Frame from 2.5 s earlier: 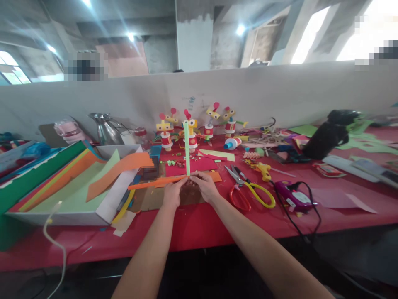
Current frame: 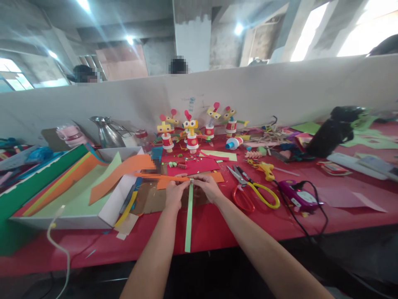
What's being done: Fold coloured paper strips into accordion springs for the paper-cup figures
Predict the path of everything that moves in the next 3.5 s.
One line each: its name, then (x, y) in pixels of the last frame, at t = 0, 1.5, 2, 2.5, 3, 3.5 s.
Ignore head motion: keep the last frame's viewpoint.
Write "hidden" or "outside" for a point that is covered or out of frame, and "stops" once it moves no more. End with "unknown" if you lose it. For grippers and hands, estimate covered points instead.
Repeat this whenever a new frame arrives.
light green paper strip: (189, 217) (162, 172) (161, 175) (162, 171) (173, 156) (172, 156)
orange paper strip: (163, 178) (197, 152) (196, 151) (197, 152) (208, 156) (210, 157)

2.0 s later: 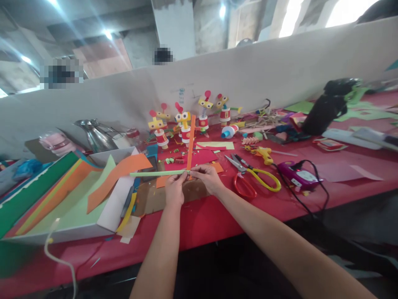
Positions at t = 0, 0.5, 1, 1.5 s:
light green paper strip: (158, 174) (158, 170) (167, 152) (167, 152)
orange paper strip: (191, 144) (192, 145) (204, 148) (205, 148)

